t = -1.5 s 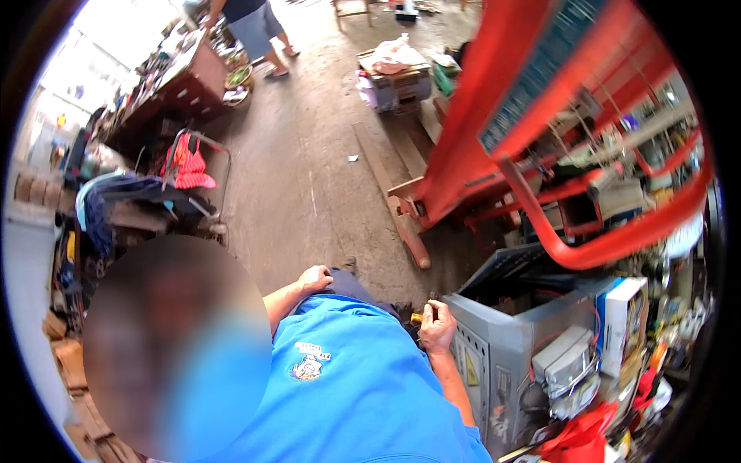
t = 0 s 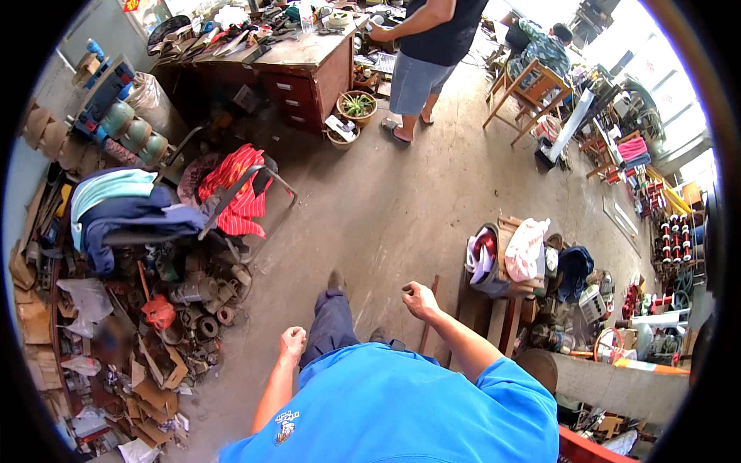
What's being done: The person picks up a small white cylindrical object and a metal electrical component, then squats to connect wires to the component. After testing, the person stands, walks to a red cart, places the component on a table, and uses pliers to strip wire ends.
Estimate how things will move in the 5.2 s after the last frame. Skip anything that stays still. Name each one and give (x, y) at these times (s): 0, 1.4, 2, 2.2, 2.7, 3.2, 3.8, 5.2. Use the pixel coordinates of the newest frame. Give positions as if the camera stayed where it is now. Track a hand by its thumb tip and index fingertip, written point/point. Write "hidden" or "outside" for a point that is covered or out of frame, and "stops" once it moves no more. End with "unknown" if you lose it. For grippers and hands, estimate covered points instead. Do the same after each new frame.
left hand: (303, 335)/(304, 335) (272, 172)/(273, 173) (268, 148)/(269, 153) (279, 147)/(280, 151) (277, 185)/(277, 187) (285, 160)/(286, 163) (283, 167)/(284, 170) (313, 86)/(315, 85)
right hand: (406, 297)/(407, 291) (395, 26)/(401, 24) (374, 10)/(373, 8) (351, 81)/(349, 78) (421, 169)/(422, 171) (377, 112)/(383, 109) (366, 113)/(371, 111) (380, 169)/(381, 173)

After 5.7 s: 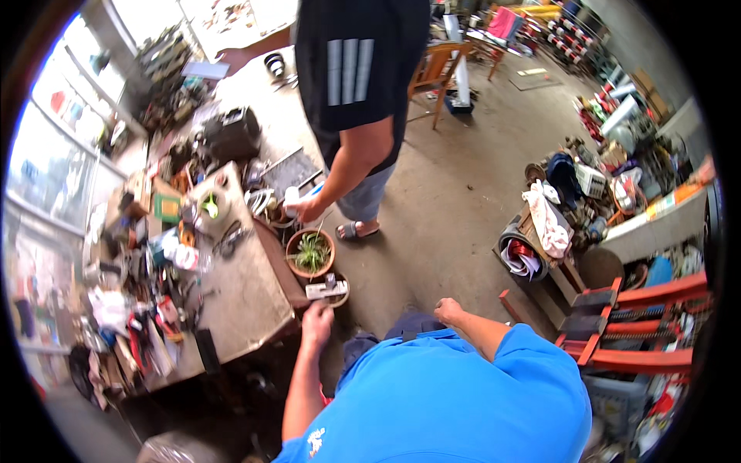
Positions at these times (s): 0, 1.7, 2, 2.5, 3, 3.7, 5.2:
left hand: (328, 326)/(327, 323) (476, 211)/(475, 195) (405, 195)/(412, 197) (453, 214)/(453, 211) (448, 228)/(439, 217) (407, 256)/(404, 254) (379, 94)/(375, 86)
right hand: (438, 312)/(437, 310) (448, 206)/(438, 204) (466, 164)/(454, 146) (463, 184)/(453, 183) (458, 219)/(439, 223) (430, 271)/(405, 249) (393, 87)/(373, 92)

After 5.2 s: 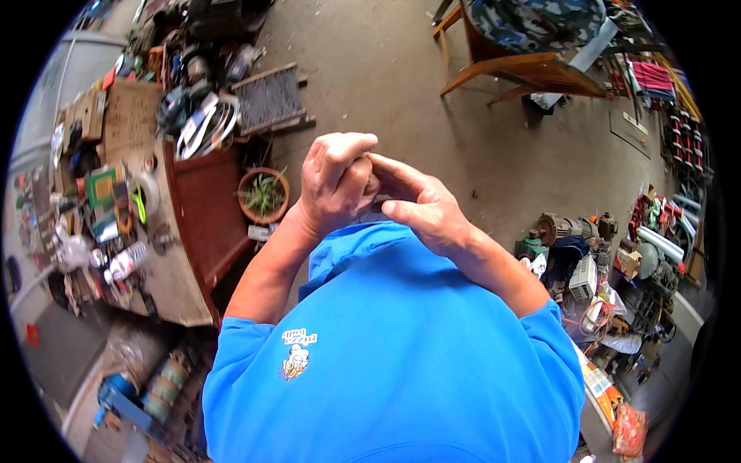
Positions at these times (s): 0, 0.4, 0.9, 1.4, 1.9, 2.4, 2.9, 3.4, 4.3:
left hand: (373, 171)/(369, 162) (364, 55)/(363, 26) outside (231, 55)/(234, 55) (203, 192)/(204, 190) (207, 166)/(210, 165) (230, 169)/(232, 169) (209, 217)/(210, 217) (170, 265)/(171, 272)
right hand: (390, 210)/(365, 160) (408, 65)/(384, 35) outside (257, 34)/(246, 43) (235, 69)/(237, 69) (228, 73)/(234, 72) (239, 69)/(246, 68) (217, 118)/(221, 116) (276, 146)/(280, 143)

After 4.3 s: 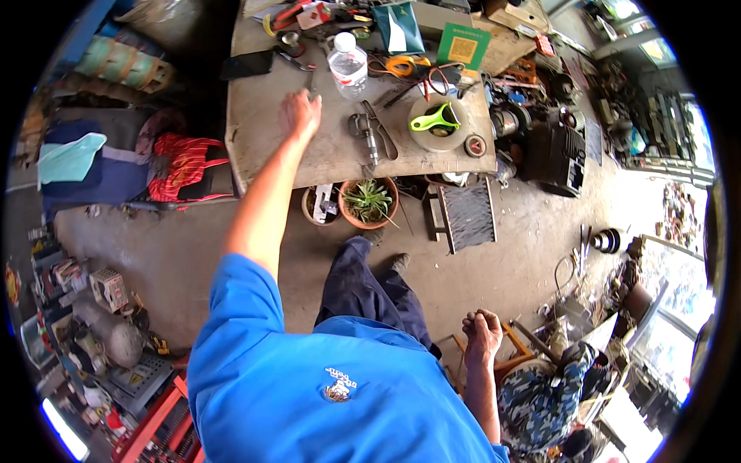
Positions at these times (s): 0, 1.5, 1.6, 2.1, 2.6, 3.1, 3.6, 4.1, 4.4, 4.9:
silver and blue nail clipper: (310, 81) (522, 347) (526, 345) (590, 313) (625, 267) (652, 256) (663, 262) stops
left hand: (319, 99)/(306, 96) (533, 358)/(536, 356) (542, 350)/(544, 349) (610, 316)/(617, 317) (640, 280)/(636, 280) (661, 264)/(662, 258) (674, 265)/(676, 263) (677, 267)/(683, 265) stops
right hand: (478, 316)/(478, 314) (535, 360)/(535, 357) (542, 358)/(542, 355) (600, 323)/(595, 322) (628, 280)/(626, 278) (659, 263)/(658, 261) (675, 276)/(673, 276) (677, 271)/(677, 275) stops

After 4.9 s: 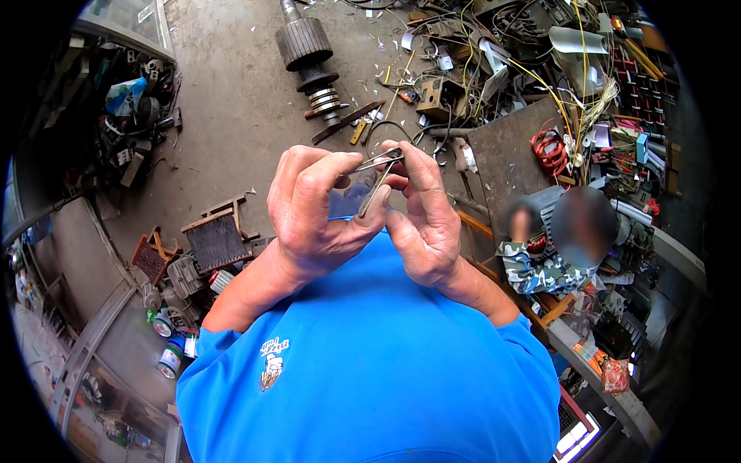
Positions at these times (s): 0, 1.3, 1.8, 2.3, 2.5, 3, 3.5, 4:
silver and blue nail clipper: (376, 164) (376, 192) (393, 198) (407, 202) (411, 204) (409, 208) (402, 193) (392, 191)
left hand: (378, 184)/(354, 153) (375, 210)/(355, 190) (394, 217)/(372, 198) (414, 224)/(388, 202) (417, 224)/(395, 204) (407, 220)/(396, 205) (396, 213)/(383, 190) (390, 203)/(376, 189)
right hand: (391, 216)/(405, 144) (406, 185)/(403, 173) (415, 188)/(413, 174) (417, 195)/(419, 181) (420, 195)/(423, 184) (420, 198)/(422, 184) (423, 205)/(416, 173) (405, 208)/(408, 169)

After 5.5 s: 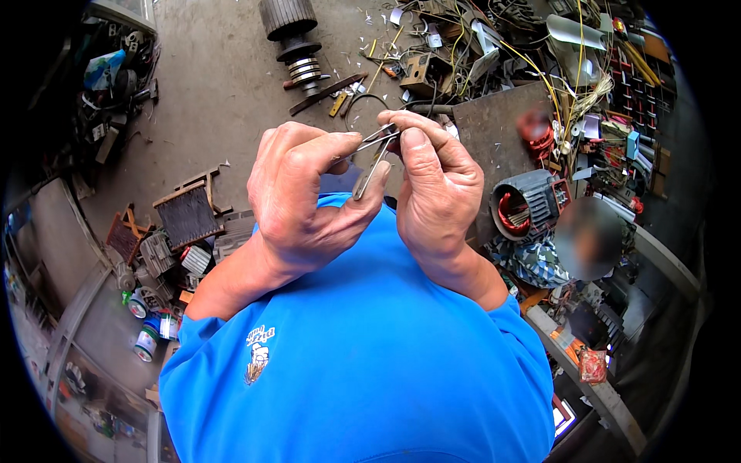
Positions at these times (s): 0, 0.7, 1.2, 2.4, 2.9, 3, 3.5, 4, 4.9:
silver and blue nail clipper: (376, 142) (378, 144) (374, 143) (363, 132) (305, 92) (305, 98) (308, 110) (333, 115) (252, 102)
left hand: (374, 170)/(359, 140) (372, 168)/(352, 143) (378, 167)/(354, 142) (372, 157)/(341, 129) (317, 105)/(293, 92) (317, 109)/(295, 95) (322, 125)/(300, 108) (343, 137)/(318, 109) (234, 95)/(248, 97)
right hand: (410, 134)/(396, 118) (397, 137)/(394, 120) (398, 150)/(390, 123) (390, 163)/(385, 109) (386, 154)/(372, 111) (383, 142)/(369, 119) (386, 127)/(370, 129) (386, 119)/(359, 96) (311, 124)/(312, 115)

